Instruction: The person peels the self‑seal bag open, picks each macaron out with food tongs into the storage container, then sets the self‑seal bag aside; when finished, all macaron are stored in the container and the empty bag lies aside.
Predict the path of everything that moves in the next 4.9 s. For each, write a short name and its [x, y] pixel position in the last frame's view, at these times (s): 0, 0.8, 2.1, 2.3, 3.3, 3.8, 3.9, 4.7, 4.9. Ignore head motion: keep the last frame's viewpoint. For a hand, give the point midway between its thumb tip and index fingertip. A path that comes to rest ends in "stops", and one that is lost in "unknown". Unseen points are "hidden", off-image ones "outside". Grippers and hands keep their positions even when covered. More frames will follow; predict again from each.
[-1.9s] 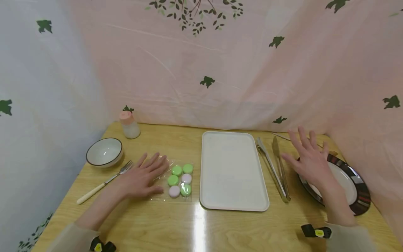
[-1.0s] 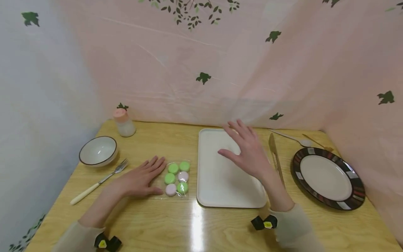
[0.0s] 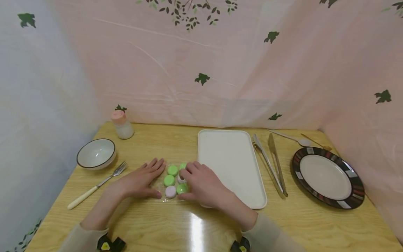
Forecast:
right hand: [181, 189] [184, 195] [185, 195] [186, 195] [189, 192] [191, 192] [192, 192] [189, 189] [190, 189]

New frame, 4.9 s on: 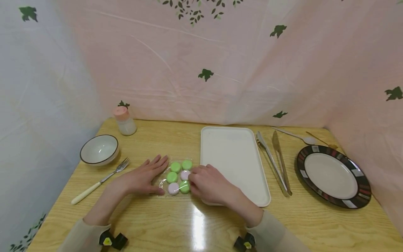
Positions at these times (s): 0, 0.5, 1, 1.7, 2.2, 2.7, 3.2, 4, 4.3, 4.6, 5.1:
right hand: [193, 186] [196, 186] [192, 183] [197, 182] [194, 179] [198, 180] [192, 176] [198, 176] [192, 173] [195, 170] [197, 170]

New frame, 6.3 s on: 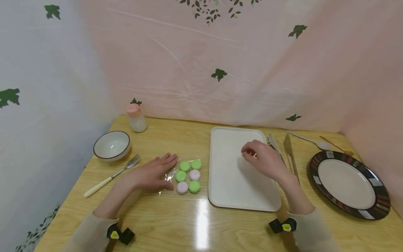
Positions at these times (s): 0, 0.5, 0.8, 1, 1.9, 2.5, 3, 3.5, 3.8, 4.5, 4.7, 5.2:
clear self-seal bag of macarons: [180, 176] [180, 177] [180, 176] [180, 177] [180, 176] [180, 177] [180, 177] [180, 173] [180, 172] [177, 167] stops
metal food tongs: [289, 162] [289, 162] [289, 162] [289, 162] [287, 170] [288, 167] [282, 154] [268, 149] [258, 148] [241, 158] [239, 160] [236, 164]
pink macaron: [195, 175] [195, 175] [195, 175] [195, 175] [195, 175] [195, 175] [194, 175] [190, 174] [189, 173] [185, 168] [183, 166] [184, 165]
green macaron: [196, 165] [196, 165] [196, 165] [196, 165] [196, 165] [196, 165] [196, 165] [193, 164] [193, 163] [188, 159] [187, 157] [187, 156]
left hand: [177, 172] [177, 171] [178, 172] [177, 172] [176, 176] [177, 174] [177, 170] [177, 164] [177, 161] [173, 156] [172, 154] [171, 153]
right hand: [243, 154] [285, 151] [285, 154] [284, 155] [284, 157] [287, 154] [282, 149] [267, 148] [254, 147] [242, 161] [240, 163] [236, 166]

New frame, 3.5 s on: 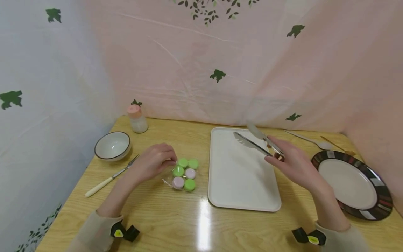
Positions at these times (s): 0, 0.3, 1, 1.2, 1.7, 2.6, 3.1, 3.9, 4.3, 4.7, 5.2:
clear self-seal bag of macarons: [180, 173] [180, 171] [177, 167] stops
metal food tongs: [266, 146] [256, 145] [239, 156] [237, 158] [235, 162] [227, 163] [227, 159] [218, 165] [214, 164] [211, 162] [211, 162]
pink macaron: [190, 174] [189, 172] [184, 167] [183, 165] [184, 164] stops
green macaron: [193, 164] [193, 163] [188, 159] [187, 156] [187, 155] stops
left hand: [177, 164] [177, 161] [173, 156] [172, 153] [171, 153] [168, 153] stops
right hand: [266, 147] [254, 146] [241, 160] [239, 162] [236, 165] [225, 167] [225, 164] [215, 170] [211, 167] [208, 166] [208, 167]

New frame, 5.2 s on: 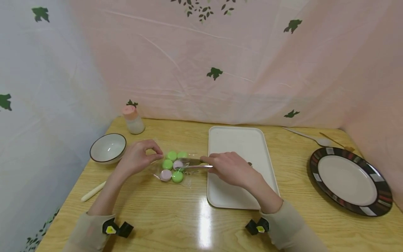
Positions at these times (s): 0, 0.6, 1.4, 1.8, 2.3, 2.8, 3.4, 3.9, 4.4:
metal food tongs: [208, 164] [211, 164] [211, 164] [219, 162] [249, 148] [255, 145] stops
pink macaron: [178, 165] [179, 166] [179, 165] [188, 163] [217, 143] [226, 140] stops
right hand: [206, 167] [208, 168] [208, 167] [217, 166] [244, 150] [251, 148] stops

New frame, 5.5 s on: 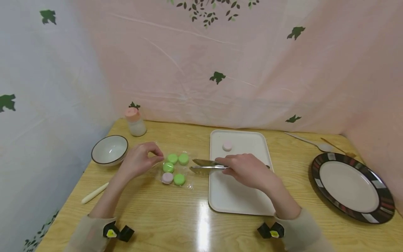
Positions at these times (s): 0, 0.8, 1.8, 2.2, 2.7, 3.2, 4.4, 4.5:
metal food tongs: [224, 166] [215, 169] [214, 162] [216, 163] [216, 165] [213, 160] stops
right hand: [220, 168] [212, 172] [209, 164] [211, 166] [211, 168] [207, 162] stops

